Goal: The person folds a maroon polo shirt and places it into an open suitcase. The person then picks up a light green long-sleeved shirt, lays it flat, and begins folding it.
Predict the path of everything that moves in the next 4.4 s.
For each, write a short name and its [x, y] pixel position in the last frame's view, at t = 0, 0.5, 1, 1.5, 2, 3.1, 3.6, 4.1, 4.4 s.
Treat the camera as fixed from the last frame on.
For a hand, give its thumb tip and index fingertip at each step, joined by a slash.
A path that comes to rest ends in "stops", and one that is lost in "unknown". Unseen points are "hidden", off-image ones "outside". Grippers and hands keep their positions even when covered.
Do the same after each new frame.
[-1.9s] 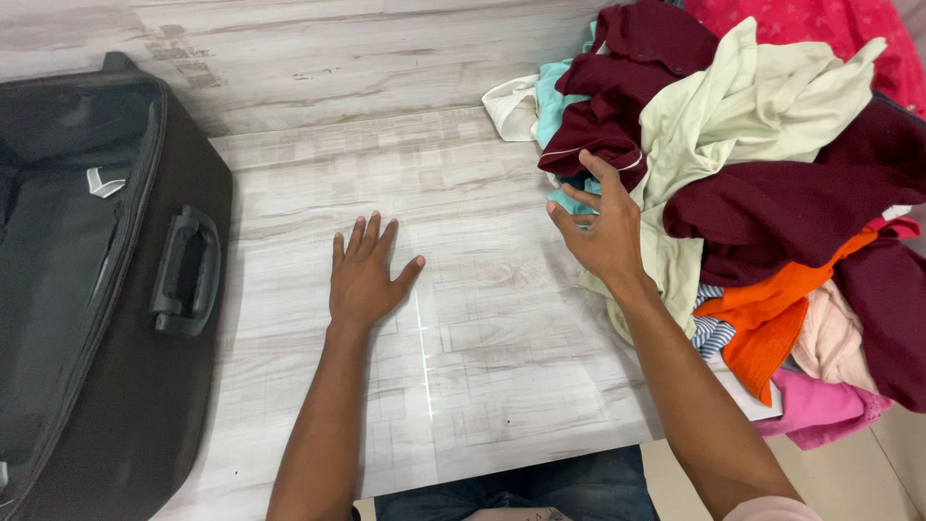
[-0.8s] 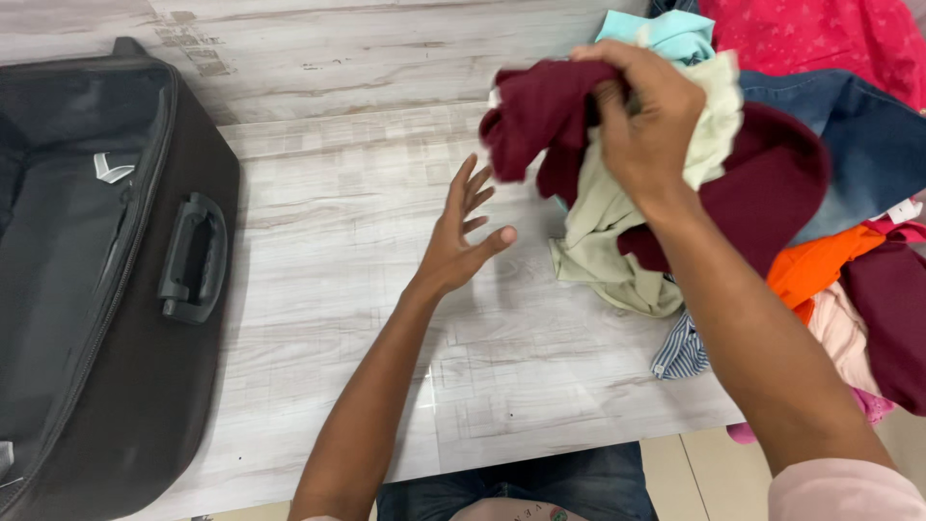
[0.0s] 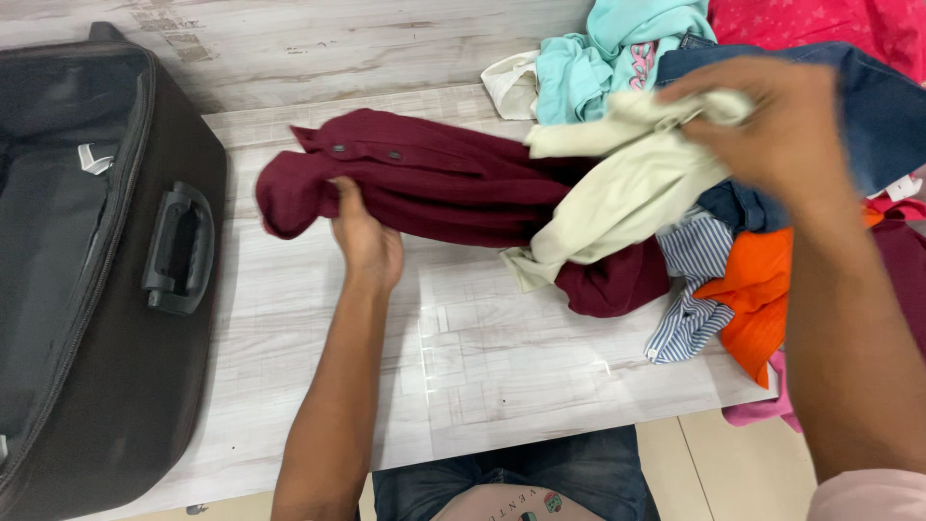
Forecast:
maroon polo shirt: [441, 185] [459, 208] [433, 169] [424, 181] [505, 209] [470, 258] [462, 259] stops
light green long-sleeved shirt: [629, 181] [722, 191] stops
left hand: [340, 174]/[355, 156] [377, 177]/[399, 164] [304, 124]/[301, 122] [165, 68]/[168, 108] [371, 165]/[300, 121] [448, 222]/[428, 199] [458, 236]/[442, 210] [457, 233]/[436, 205] [457, 234]/[433, 203]
right hand: [689, 139]/[680, 100] [562, 127]/[578, 52] [566, 46]/[568, 27] [582, 101]/[580, 91] [579, 69]/[545, 59] [457, 226]/[458, 209] [465, 221]/[463, 213] [463, 225]/[462, 218] [461, 232]/[460, 218]

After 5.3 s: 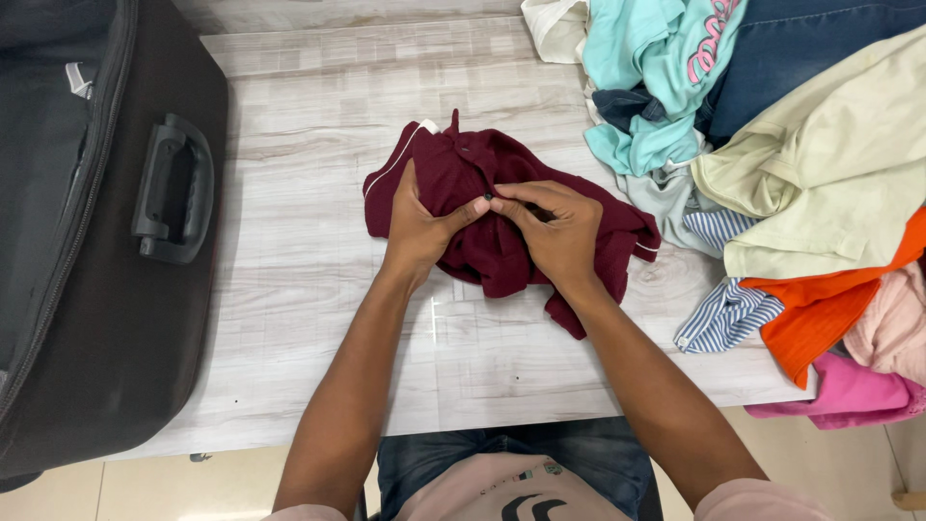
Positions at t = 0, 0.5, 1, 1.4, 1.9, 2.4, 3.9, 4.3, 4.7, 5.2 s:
maroon polo shirt: [499, 224] [499, 226] [500, 227] [503, 235] [499, 236] [499, 234] [504, 243] [503, 241] [498, 229] [435, 158]
left hand: [489, 201]/[454, 151] [492, 205]/[445, 159] [494, 205]/[445, 162] [491, 216]/[439, 162] [485, 205]/[485, 187] [490, 201]/[485, 183] [487, 203]/[485, 198] [486, 194]/[455, 168] [469, 190]/[459, 178] [324, 51]/[302, 10]
right hand: [496, 200]/[501, 184] [499, 197]/[497, 188] [505, 197]/[502, 183] [497, 218]/[500, 197] [492, 212]/[495, 195] [498, 203]/[502, 189] [499, 215]/[502, 196] [492, 216]/[505, 194] [475, 248]/[497, 182] [574, 189]/[564, 157]

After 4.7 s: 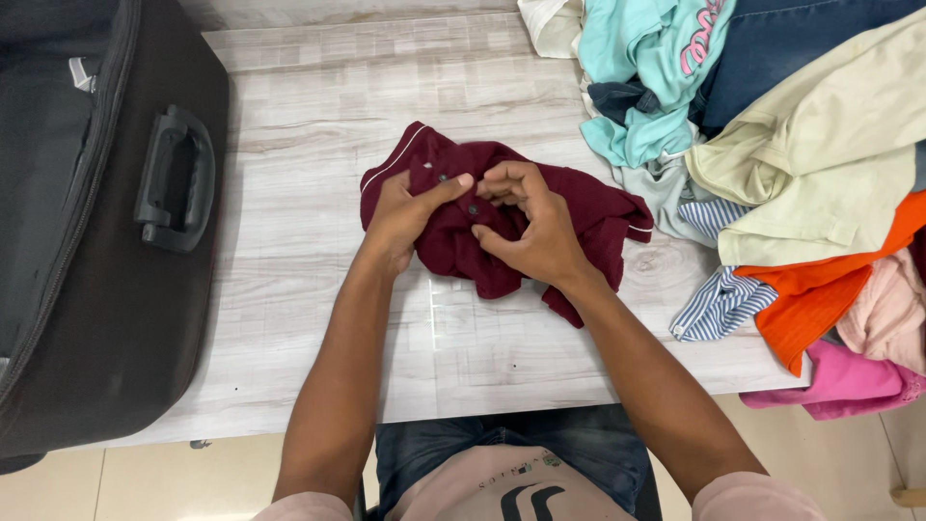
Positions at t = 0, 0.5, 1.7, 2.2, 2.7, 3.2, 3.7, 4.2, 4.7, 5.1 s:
maroon polo shirt: [492, 217] [429, 144] [478, 215] [475, 223] [475, 220] [477, 224] [476, 224] [472, 207] [411, 180] [442, 173]
left hand: [464, 179]/[454, 168] [320, 35]/outside [455, 156]/[397, 118] [459, 196]/[393, 141] [454, 200]/[386, 138] [466, 204]/[404, 146] [466, 197]/[403, 149] [402, 160]/[370, 120] [307, 79]/outside [374, 79]/[236, 10]
right hand: [470, 236]/[490, 170] [566, 177]/[556, 145] [476, 209]/[476, 198] [486, 192]/[482, 184] [499, 184]/[500, 176] [479, 205]/[496, 196] [476, 205]/[495, 195] [425, 270]/[478, 165] [462, 204]/[455, 151] [531, 180]/[512, 150]

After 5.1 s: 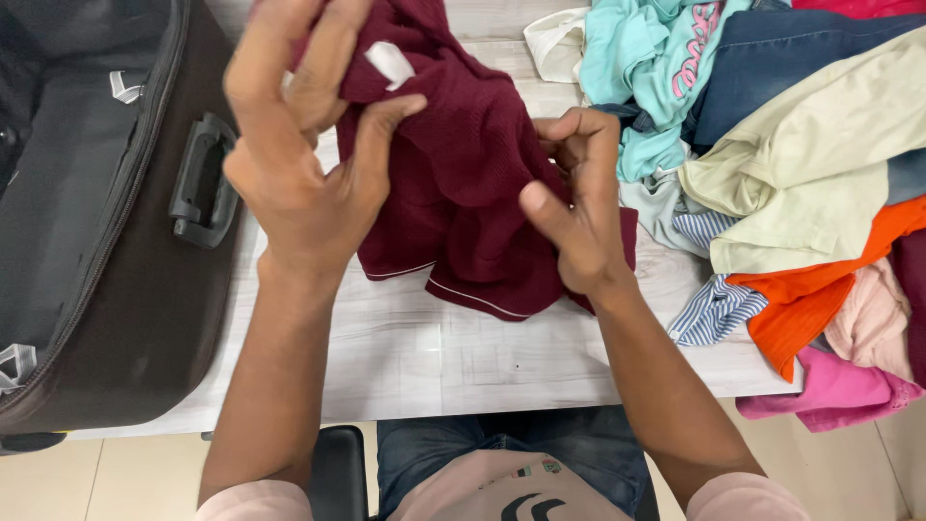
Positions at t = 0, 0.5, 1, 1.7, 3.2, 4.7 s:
maroon polo shirt: [463, 174] [484, 184] [501, 248] [508, 146] [498, 193] [497, 227]
left hand: [409, 88]/[309, 24] [444, 138]/[330, 65] [444, 236]/[462, 222] [393, 48]/[352, 34] [419, 257]/[435, 219] [362, 318]/[358, 308]
right hand: [541, 186]/[524, 158] [549, 144]/[528, 122] [536, 205]/[533, 135] [619, 61]/[626, 47] [630, 239]/[641, 197] [659, 300]/[660, 288]

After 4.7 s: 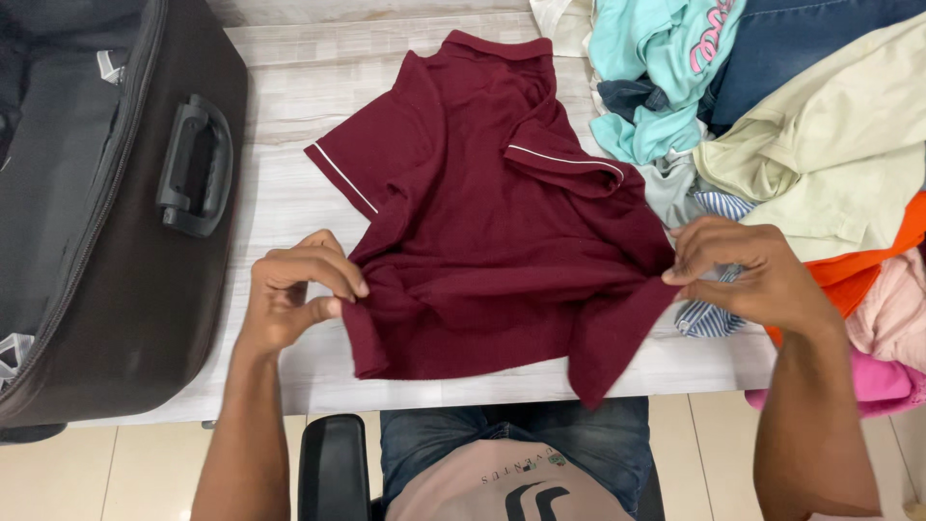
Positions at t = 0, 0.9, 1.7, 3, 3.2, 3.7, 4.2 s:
maroon polo shirt: [492, 217] [492, 220] [471, 233] [490, 211] [496, 211] [502, 208] [496, 223]
left hand: [353, 316]/[349, 306] [358, 147]/[334, 141] [412, 119]/[373, 94] [447, 114]/[448, 64] [535, 106]/[517, 54] [568, 114]/[549, 63] [584, 154]/[564, 92]
right hand: [664, 290]/[665, 278] [612, 71]/[614, 60] [487, 108]/[504, 55] outside [670, 12]/outside [613, 29]/outside [631, 302]/[645, 269]

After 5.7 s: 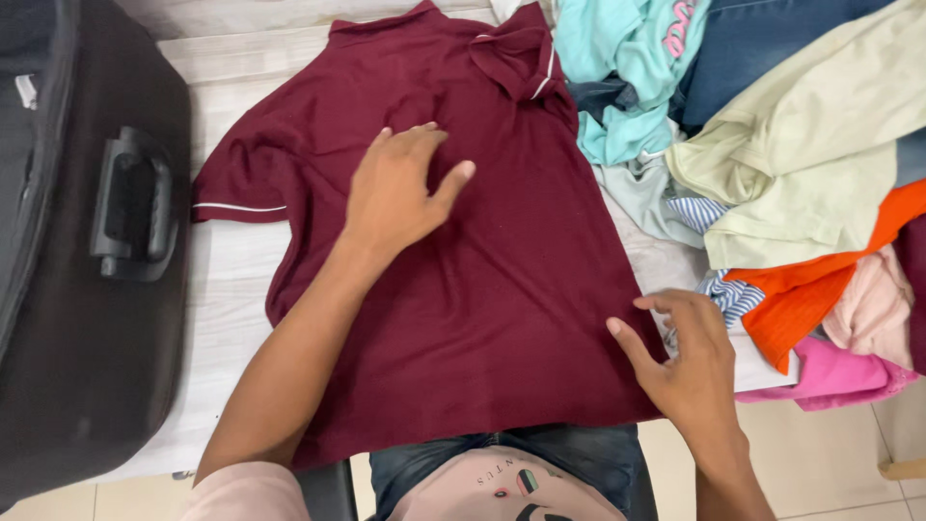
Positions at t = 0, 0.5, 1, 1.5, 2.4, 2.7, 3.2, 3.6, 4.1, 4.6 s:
maroon polo shirt: [456, 246] [428, 231] [419, 234] [438, 228] [448, 230] [454, 235] [447, 235] [461, 241] [463, 236] [456, 241]
left hand: [461, 170]/[433, 136] [339, 159]/[301, 114] [322, 164]/[271, 139] [451, 154]/[436, 128] [459, 76]/[461, 64] [464, 65]/[464, 51] [449, 64]/[431, 49] [580, 156]/[563, 109] [582, 118]/[545, 64] [566, 135]/[545, 89]
right hand: [607, 325]/[638, 303] [402, 365]/[397, 299] [474, 205]/[475, 174] [560, 8]/[576, 17] [569, 261]/[597, 241] [628, 272]/[634, 247] [626, 367]/[651, 331] [655, 386]/[648, 355] [648, 429]/[646, 408] [597, 503]/[587, 459]

